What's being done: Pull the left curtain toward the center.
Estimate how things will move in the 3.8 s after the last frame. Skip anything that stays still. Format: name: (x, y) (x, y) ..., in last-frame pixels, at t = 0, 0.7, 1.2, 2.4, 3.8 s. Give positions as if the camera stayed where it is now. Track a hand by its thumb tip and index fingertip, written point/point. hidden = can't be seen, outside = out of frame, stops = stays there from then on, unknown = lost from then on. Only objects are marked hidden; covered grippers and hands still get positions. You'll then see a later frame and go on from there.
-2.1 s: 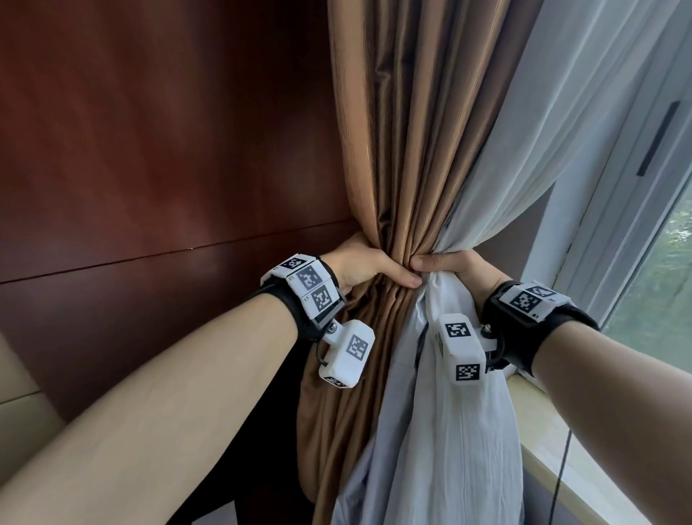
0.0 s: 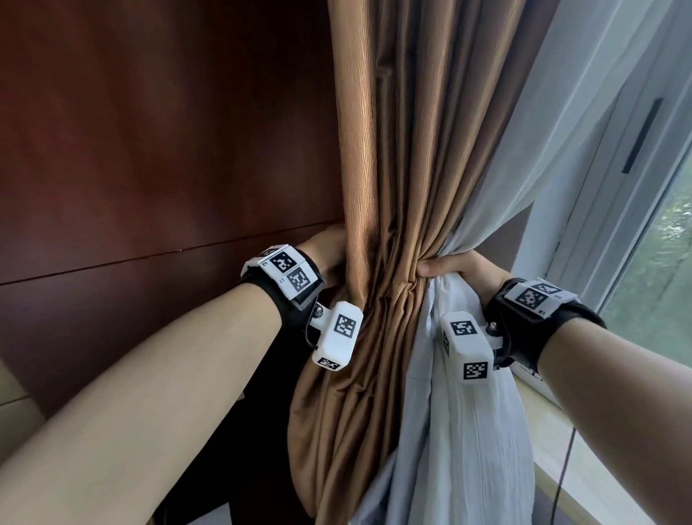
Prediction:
bunched brown and white sheer curtains: (409, 265) (398, 260) (393, 258) (384, 257) (384, 265)
brown fabric tieback strap: hidden (261, 392) (311, 422) (310, 336) (302, 439)
left hand: (384, 239)/(389, 248) (370, 239)/(377, 262) (362, 248)/(373, 269) (328, 309)/(337, 289) (343, 320)/(336, 292)
right hand: (418, 273)/(395, 259) (403, 266)/(397, 244) (400, 265)/(396, 244) (392, 263)/(390, 248) (386, 273)/(389, 248)

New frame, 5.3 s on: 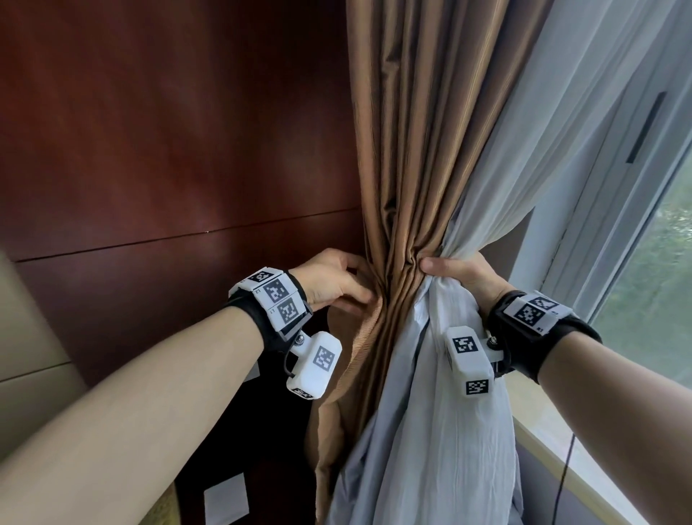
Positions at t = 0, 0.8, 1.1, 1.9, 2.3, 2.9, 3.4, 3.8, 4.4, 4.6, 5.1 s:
bunched brown and white sheer curtains: (411, 260) (405, 262) (409, 265) (432, 261) (440, 263) (433, 260) (433, 260) (433, 258) (440, 263) (438, 263) (450, 260)
brown fabric tieback strap: (344, 373) (354, 369) (359, 375) (412, 366) (423, 356) (413, 351) (408, 349) (414, 349) (417, 359) (416, 360) (413, 353)
left hand: (365, 306)/(374, 289) (376, 309)/(396, 255) (387, 308)/(394, 260) (430, 312)/(446, 273) (450, 305)/(455, 264) (452, 293)/(445, 257) (456, 298)/(454, 265) (450, 295)/(440, 262) (457, 304)/(457, 269) (457, 306)/(456, 269) (475, 291)/(452, 250)
right hand: (423, 269)/(409, 235) (411, 262)/(397, 238) (415, 261)/(397, 241) (437, 253)/(408, 242) (436, 251)/(407, 240) (444, 253)/(411, 237) (446, 249)/(408, 227) (454, 253)/(423, 229) (452, 263)/(437, 235) (454, 279)/(443, 253) (486, 289)/(466, 265)

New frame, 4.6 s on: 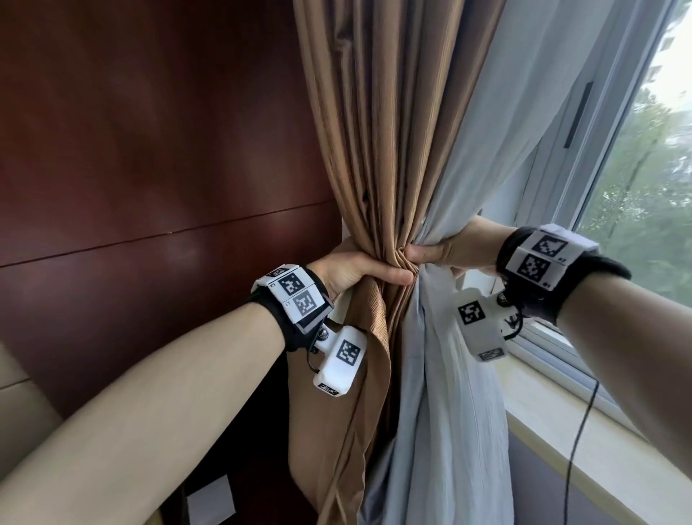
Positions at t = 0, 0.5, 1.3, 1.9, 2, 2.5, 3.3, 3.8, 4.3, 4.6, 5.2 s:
bunched brown and white sheer curtains: (389, 247) (401, 244) (398, 236) (407, 232) (408, 230) (409, 228) (412, 240) (405, 237) (415, 232) stops
brown fabric tieback strap: (374, 341) (372, 335) (383, 327) (399, 334) (402, 335) (406, 335) (385, 326) (384, 324) (398, 329) (403, 336) (422, 346)
left hand: (408, 286)/(407, 252) (424, 271)/(404, 234) (419, 268)/(401, 243) (423, 258)/(404, 234) (422, 255)/(403, 236) (427, 254)/(403, 233) (412, 268)/(428, 252) (412, 262)/(417, 243) (430, 257)/(421, 243) (425, 264)/(423, 255) (423, 263)/(428, 263)
right hand: (402, 261)/(396, 238) (437, 270)/(417, 248) (415, 259)/(414, 248) (429, 275)/(420, 264) (430, 275)/(415, 261) (426, 284)/(409, 244) (408, 289)/(393, 240) (398, 287)/(403, 245) (404, 262)/(444, 228) (417, 280)/(449, 293) (420, 324)/(431, 320)

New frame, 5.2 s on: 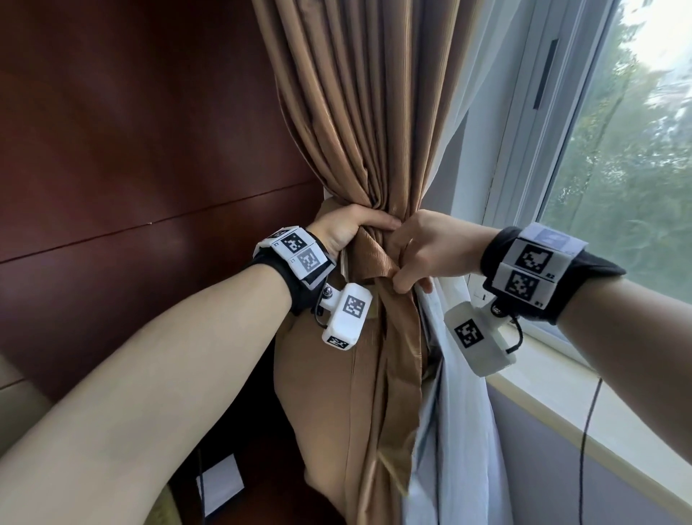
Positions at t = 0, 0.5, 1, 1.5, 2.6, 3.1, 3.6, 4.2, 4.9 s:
brown fabric tieback strap: (400, 308) (448, 261) (452, 268) (445, 246) (425, 313) (430, 324) (458, 253) (440, 243) (439, 242)
left hand: (397, 231)/(403, 231) (406, 226)/(403, 226) (403, 234)/(405, 231) (408, 235)/(399, 227) (399, 235)/(403, 226) (401, 235)/(407, 231) (412, 233)/(401, 221) (402, 228)/(398, 213) (401, 223)/(394, 208)
right hand: (396, 288)/(405, 283) (429, 242)/(437, 237) (443, 267)/(461, 261) (463, 239)/(486, 232) (435, 284)/(428, 278) (444, 295)/(441, 291) (480, 256)/(465, 250) (448, 221)/(454, 229) (439, 219)/(441, 207)

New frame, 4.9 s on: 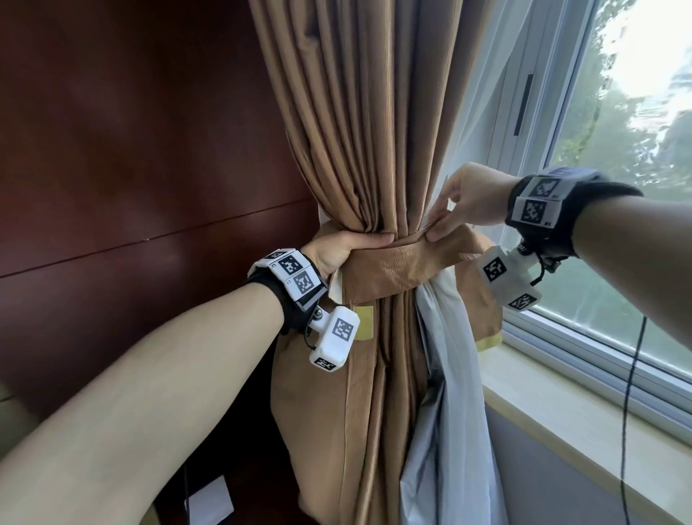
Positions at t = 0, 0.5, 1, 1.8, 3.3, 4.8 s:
bunched brown and white sheer curtains: (389, 223) (388, 224) (381, 222) (372, 222) stops
brown fabric tieback strap: (427, 260) (394, 267) (381, 270) (369, 275) (367, 267) (367, 260)
left hand: (390, 241)/(384, 227) (391, 241)/(386, 228) (387, 237)/(378, 223) (382, 229)/(371, 225) (332, 209)/(350, 227) (323, 199)/(320, 232)
right hand: (426, 238)/(428, 227) (413, 233)/(432, 227) (405, 240)/(417, 233) (354, 256)/(345, 226) (357, 246)/(347, 222) (350, 230)/(390, 232)

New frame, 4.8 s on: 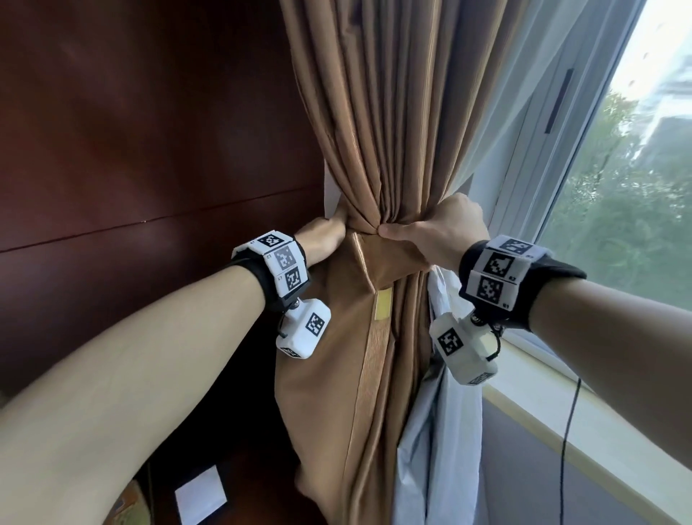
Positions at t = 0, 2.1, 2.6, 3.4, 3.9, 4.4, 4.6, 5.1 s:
bunched brown and white sheer curtains: (396, 217) (396, 198) (396, 196) (393, 187) (370, 192) (380, 189) (373, 187) (374, 184)
brown fabric tieback strap: (389, 258) (361, 257) (359, 258) (362, 249) (327, 256) (338, 241) (336, 243) (341, 251)
left hand: (346, 189)/(337, 223) (322, 236)/(327, 221) (323, 231)/(315, 206) (320, 220)/(312, 214) (315, 233)/(318, 236) (316, 227)/(311, 230) (308, 224)/(299, 244) (331, 237)/(327, 259)
right hand: (377, 225)/(416, 229) (358, 246)/(359, 232) (358, 244)/(359, 232) (368, 230)/(366, 225) (320, 239)/(320, 234) (342, 222)/(353, 215) (339, 220)/(351, 215) (330, 218)/(341, 216)

